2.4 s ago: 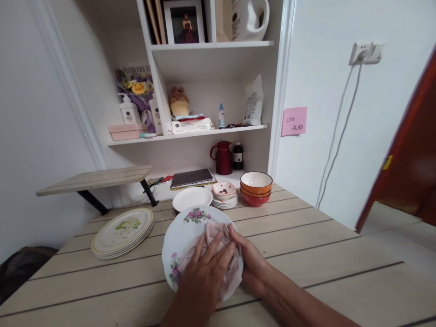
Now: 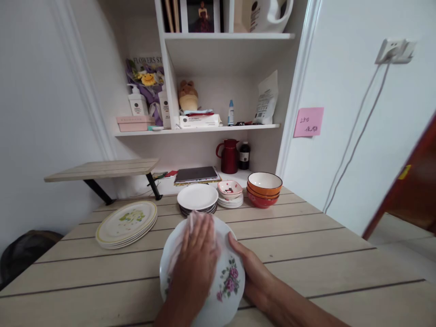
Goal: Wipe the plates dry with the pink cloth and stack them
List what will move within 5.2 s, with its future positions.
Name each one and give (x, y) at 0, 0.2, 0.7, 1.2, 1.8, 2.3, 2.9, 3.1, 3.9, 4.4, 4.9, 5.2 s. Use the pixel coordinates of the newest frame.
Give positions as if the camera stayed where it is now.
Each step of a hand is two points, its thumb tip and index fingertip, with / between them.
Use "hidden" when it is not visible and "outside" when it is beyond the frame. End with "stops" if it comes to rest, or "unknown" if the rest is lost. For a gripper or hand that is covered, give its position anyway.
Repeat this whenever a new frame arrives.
white plate with pink flowers: (204, 270) (207, 263) (202, 272) (214, 245) (206, 259) (201, 268) (222, 234) (215, 255) (212, 258) (201, 279) (207, 257) (217, 247)
pink cloth: (196, 238) (182, 242) (204, 240) (202, 246) (213, 248) (218, 247) (204, 240) (187, 244) (193, 248) (180, 237) (210, 256) (223, 252)
left hand: (213, 249)/(215, 224) (204, 246)/(201, 220) (222, 257)/(224, 230) (228, 266)/(225, 233) (199, 251)/(213, 236) (217, 253)/(223, 228) (221, 258)/(226, 232) (212, 249)/(208, 223) (223, 261)/(221, 232) (199, 235)/(191, 212) (216, 264)/(219, 232) (208, 257)/(220, 243)
right hand: (227, 234)/(206, 242) (231, 230)/(210, 236) (227, 235)/(207, 241) (237, 225)/(219, 229) (231, 229)/(210, 234) (229, 231)/(206, 235) (247, 216)/(228, 219) (237, 225)/(217, 231) (235, 227)/(216, 233) (223, 238)/(204, 247) (232, 228)/(212, 234) (238, 221)/(218, 225)

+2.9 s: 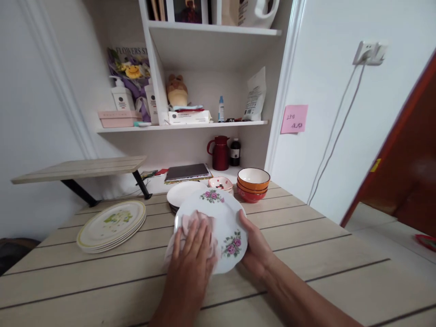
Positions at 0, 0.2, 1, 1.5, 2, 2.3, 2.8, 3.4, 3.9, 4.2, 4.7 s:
white plate with pink flowers: (212, 231) (205, 251) (202, 255) (190, 277) (197, 254) (206, 243) (194, 272) (200, 259) (211, 236) (194, 267) (212, 232)
pink cloth: (193, 237) (176, 243) (182, 246) (168, 236) (199, 253) (212, 249) (211, 252) (214, 251) (200, 241) (212, 247) (206, 246)
left hand: (211, 255)/(216, 228) (202, 246)/(197, 220) (213, 257)/(210, 228) (189, 233)/(180, 210) (205, 260)/(208, 229) (197, 254)/(210, 240) (201, 249)/(207, 227) (202, 252)/(207, 228) (194, 246)/(191, 224) (202, 247)/(205, 222) (199, 250)/(195, 226)
right hand: (236, 212)/(218, 215) (227, 221)/(207, 228) (225, 222)/(206, 230) (213, 234)/(194, 244) (222, 224)/(202, 231) (228, 217)/(208, 222) (217, 228)/(199, 233) (221, 224)/(203, 232) (233, 215)/(214, 219) (218, 228)/(200, 235) (234, 214)/(215, 218)

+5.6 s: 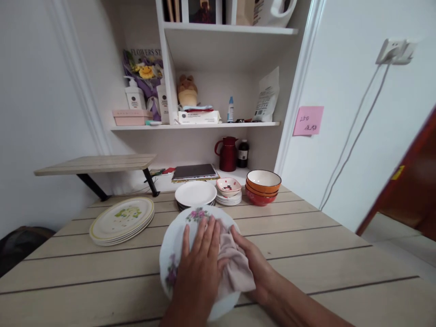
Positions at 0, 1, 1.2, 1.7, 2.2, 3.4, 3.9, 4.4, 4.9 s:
white plate with pink flowers: (202, 262) (205, 273) (218, 240) (204, 275) (200, 276) (215, 249) (206, 271) (210, 264) (217, 246)
pink cloth: (230, 260) (192, 241) (213, 252) (188, 238) (222, 258) (221, 247) (192, 235) (201, 236) (208, 241)
left hand: (221, 251)/(219, 225) (190, 238)/(181, 216) (207, 250)/(202, 223) (187, 235)/(177, 214) (216, 251)/(213, 222) (208, 246)/(212, 222) (183, 234)/(180, 216) (201, 241)/(197, 217) (187, 229)/(193, 219)
right hand: (229, 227)/(209, 234) (227, 229)/(207, 239) (240, 218)/(220, 223) (225, 232)/(205, 242) (225, 230)/(204, 240) (238, 221)/(216, 227) (226, 232)/(206, 245) (231, 227)/(212, 233) (238, 219)/(217, 225)

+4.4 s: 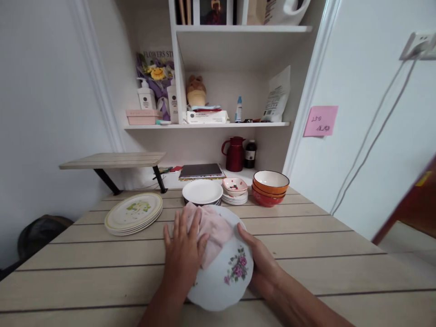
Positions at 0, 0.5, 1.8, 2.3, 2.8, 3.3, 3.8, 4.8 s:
white plate with pink flowers: (215, 258) (223, 242) (227, 247) (221, 248) (218, 251) (215, 251) (213, 250) (220, 251)
pink cloth: (207, 232) (215, 237) (219, 253) (230, 256) (233, 240) (231, 240) (220, 228) (209, 254)
left hand: (207, 237)/(204, 213) (194, 223)/(200, 215) (208, 234)/(212, 224) (210, 238)/(215, 234) (205, 240)/(209, 233) (195, 238)/(208, 231) (198, 240)/(207, 235) (200, 238)/(214, 235)
right hand: (237, 224)/(218, 229) (245, 218)/(223, 222) (228, 272)/(212, 244) (240, 259)/(223, 243) (238, 239)/(224, 230) (222, 256)/(214, 239) (229, 242)/(213, 231) (215, 274)/(194, 253)

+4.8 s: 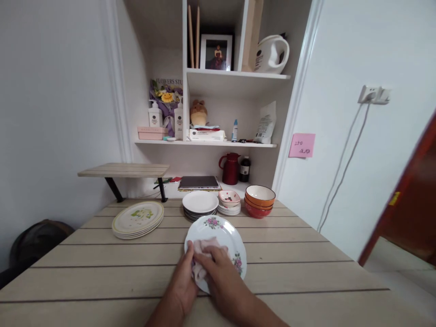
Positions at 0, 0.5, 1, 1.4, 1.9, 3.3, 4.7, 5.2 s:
pink cloth: (206, 255) (226, 257) (218, 232) (201, 246) (224, 270) (226, 261) (221, 260) (221, 236)
left hand: (199, 242)/(211, 241) (196, 241)/(209, 239) (192, 242)/(205, 236) (188, 241)/(207, 237) (191, 240)/(211, 238) (188, 241)/(209, 238) (191, 240)/(210, 236) (192, 240)/(207, 237)
right hand: (211, 274)/(193, 255) (227, 273)/(210, 257) (220, 244)/(207, 234) (204, 266)/(187, 248) (228, 289)/(208, 273) (229, 279)/(211, 264) (227, 272)/(210, 259) (227, 248)/(211, 236)

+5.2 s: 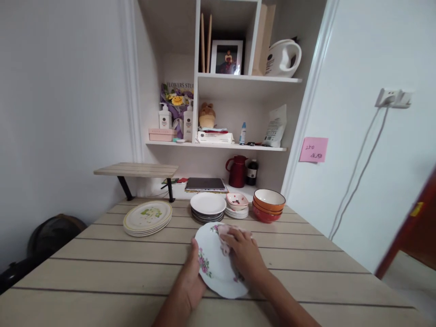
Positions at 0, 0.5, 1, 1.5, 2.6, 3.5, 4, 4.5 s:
pink cloth: (230, 238) (208, 230) (214, 261) (237, 266) (216, 232) (236, 257) (222, 237) (213, 253)
right hand: (235, 250)/(219, 238) (216, 250)/(201, 234) (221, 292)/(201, 264) (246, 291)/(223, 267) (225, 248)/(208, 241) (242, 279)/(221, 256) (228, 254)/(215, 237) (215, 275)/(198, 252)

